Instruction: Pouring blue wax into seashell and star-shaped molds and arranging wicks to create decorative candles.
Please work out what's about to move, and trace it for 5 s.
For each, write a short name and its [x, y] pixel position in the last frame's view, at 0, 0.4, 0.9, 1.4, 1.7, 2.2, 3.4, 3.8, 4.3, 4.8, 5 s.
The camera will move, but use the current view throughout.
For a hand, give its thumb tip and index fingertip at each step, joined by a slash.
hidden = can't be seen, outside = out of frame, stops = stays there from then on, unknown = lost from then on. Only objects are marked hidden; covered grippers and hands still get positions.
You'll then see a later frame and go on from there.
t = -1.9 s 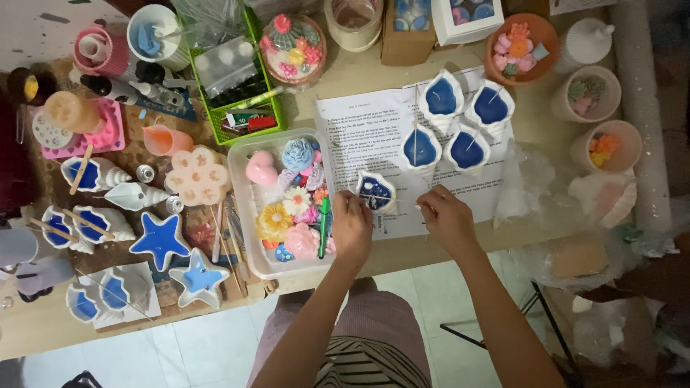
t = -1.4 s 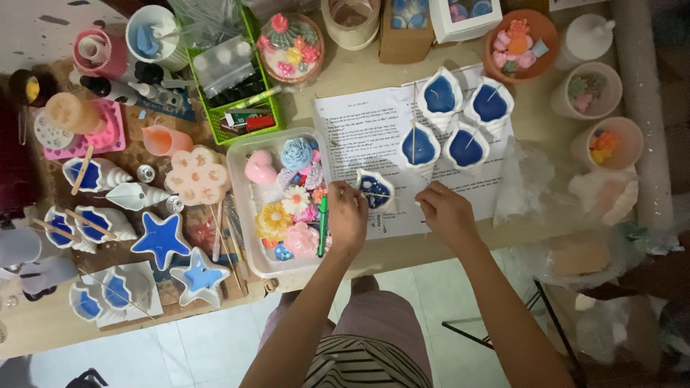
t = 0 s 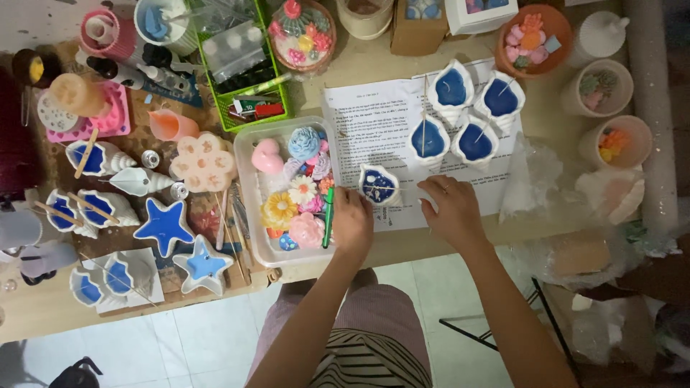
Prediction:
left hand: [364, 199]/[359, 197] [369, 237]/[361, 233] [289, 370]/[289, 353] unknown
right hand: [424, 202]/[420, 186] [422, 203]/[420, 184] [421, 239]/[416, 231] [423, 242]/[421, 233] [420, 218]/[421, 206] [423, 209]/[420, 202] [424, 204]/[418, 198] [424, 203]/[419, 197] [423, 205]/[419, 198] [423, 207]/[421, 196] [424, 212]/[423, 204]

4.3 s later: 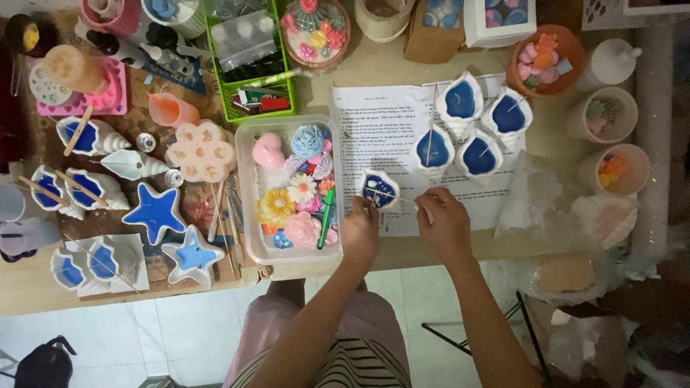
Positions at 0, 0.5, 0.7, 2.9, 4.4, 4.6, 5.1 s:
blue seashell candle with white pearls: [379, 191] [382, 192] [382, 192] [368, 194] [152, 257] stops
small plastic cup of blue wax: [29, 235] [29, 235] [29, 235] [29, 235] [37, 268] [37, 268] [12, 278]
short thin stirring stick: hidden hidden hidden hidden [17, 279] [12, 279] outside
left hand: [373, 206]/[367, 205] [355, 210]/[354, 216] [343, 238]/[344, 242] [244, 364]/[243, 371] [64, 277]/[39, 260] [64, 276]/[39, 258] [30, 288]/[5, 270]
right hand: [421, 209]/[417, 202] [421, 212]/[419, 200] [422, 217]/[422, 208] [379, 190]/[391, 170] [27, 279]/[28, 268] [23, 278]/[21, 269] outside

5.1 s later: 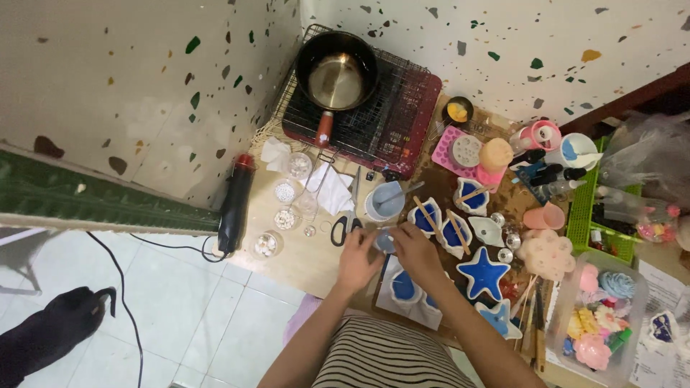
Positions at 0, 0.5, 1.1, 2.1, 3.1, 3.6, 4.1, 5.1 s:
left hand: [379, 255]/[375, 230] [380, 255]/[379, 230] [381, 255]/[379, 230] [381, 255]/[379, 231] [383, 223]/[374, 197] [385, 214]/[372, 183] [385, 220]/[379, 183] [385, 218]/[379, 182]
right hand: [394, 240]/[392, 231] [392, 244]/[389, 237] [391, 245]/[388, 237] [389, 246]/[385, 241] [411, 193]/[415, 186] [395, 201]/[393, 196] stops

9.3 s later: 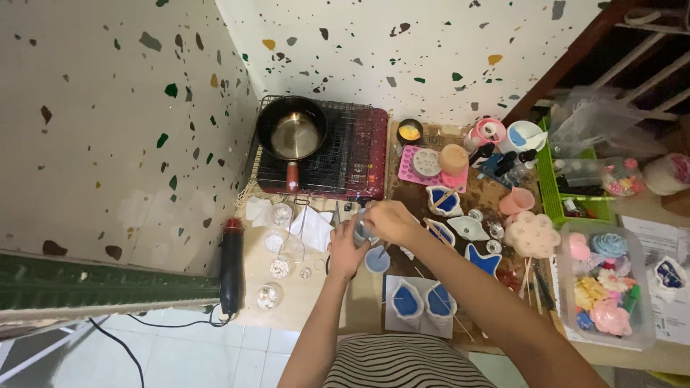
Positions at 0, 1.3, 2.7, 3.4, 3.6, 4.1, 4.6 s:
left hand: [369, 244]/[355, 213] [369, 246]/[356, 216] [370, 246]/[355, 216] [368, 262]/[343, 228] [360, 277]/[341, 248] [361, 285]/[349, 258] [365, 278]/[351, 253]

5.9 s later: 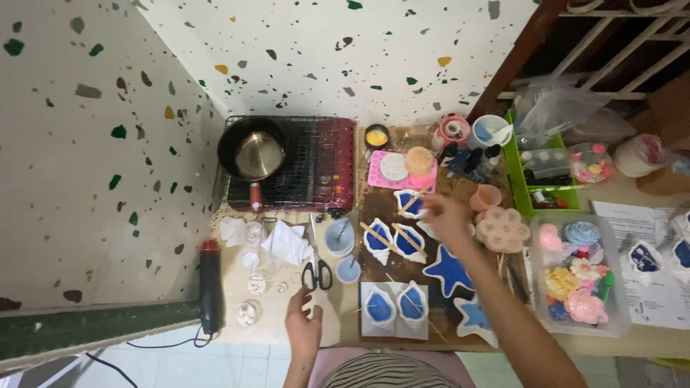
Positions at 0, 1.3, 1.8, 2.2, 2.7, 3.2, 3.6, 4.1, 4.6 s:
small dark dye bottle: hidden hidden hidden hidden [627, 283] [386, 321] [327, 329] [312, 330] [315, 304]
right hand: [424, 215]/[421, 198] [553, 188]/[553, 167] [540, 178]/[549, 170] [564, 170]/[572, 170] [608, 301]/[608, 277] [414, 317]/[409, 317] [348, 332]/[347, 319] [335, 331]/[332, 320] [344, 315]/[342, 297]

